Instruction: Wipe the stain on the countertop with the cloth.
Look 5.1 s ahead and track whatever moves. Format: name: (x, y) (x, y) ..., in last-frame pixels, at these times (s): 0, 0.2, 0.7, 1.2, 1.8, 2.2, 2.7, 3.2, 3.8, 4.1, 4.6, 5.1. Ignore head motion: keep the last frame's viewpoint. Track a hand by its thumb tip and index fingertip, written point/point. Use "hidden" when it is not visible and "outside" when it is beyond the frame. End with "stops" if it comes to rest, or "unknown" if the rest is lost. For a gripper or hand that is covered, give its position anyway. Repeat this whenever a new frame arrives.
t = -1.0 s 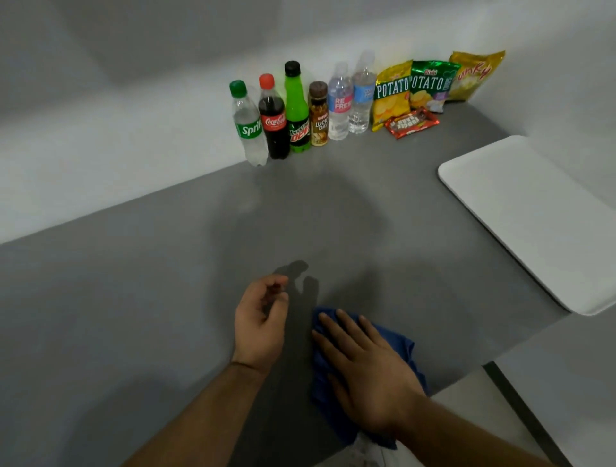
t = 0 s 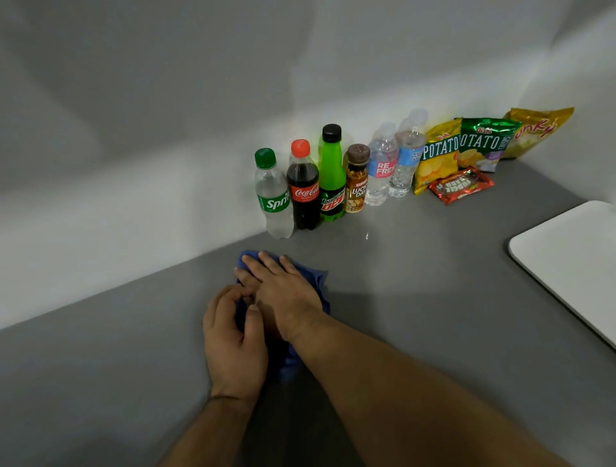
blue cloth: (284, 308) (289, 294) (320, 285) (359, 273) (397, 258) (372, 272) (424, 248) (463, 282) (578, 406) outside outside outside
left hand: (252, 307)/(254, 290) (266, 292)/(263, 272) (294, 293)/(288, 274) (309, 301)/(287, 273) (306, 301)/(287, 275) (310, 300)/(289, 274) (311, 299)/(288, 278) (314, 302)/(289, 282) (398, 407)/(373, 369) outside/(393, 430) outside outside
right hand: (247, 300)/(239, 262) (254, 287)/(243, 253) (293, 266)/(281, 241) (336, 247)/(327, 223) (378, 233)/(375, 210) (348, 249)/(343, 224) (406, 224)/(404, 202) (447, 252)/(456, 228) (554, 358)/(556, 319) outside outside/(585, 442) outside

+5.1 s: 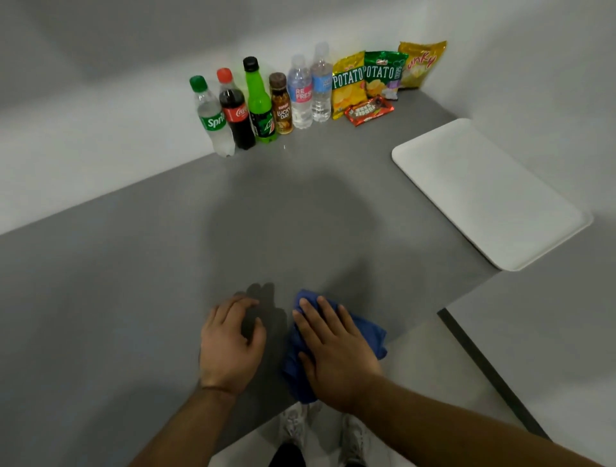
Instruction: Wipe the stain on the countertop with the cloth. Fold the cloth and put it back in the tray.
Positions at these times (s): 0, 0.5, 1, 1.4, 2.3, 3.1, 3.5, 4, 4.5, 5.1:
blue cloth: (329, 345) (282, 376) (273, 341) (275, 331) (237, 337) (225, 193) (304, 201) (417, 251) (461, 292) (533, 277)
left hand: (256, 321)/(256, 308) (255, 342)/(249, 317) (221, 312)/(221, 311) (241, 378)/(246, 372) (278, 349)/(256, 340) (240, 194)/(225, 168) (320, 206)/(311, 175) (434, 266)/(434, 226) (466, 284)/(472, 262) (501, 276)/(490, 267)
right hand: (299, 349)/(298, 309) (300, 341)/(296, 314) (310, 296)/(304, 292) (326, 350)/(314, 348) (281, 351)/(268, 333) (320, 287)/(305, 272) (392, 274)/(382, 259) (472, 303)/(457, 285) (472, 307)/(460, 307) (576, 273)/(572, 266)

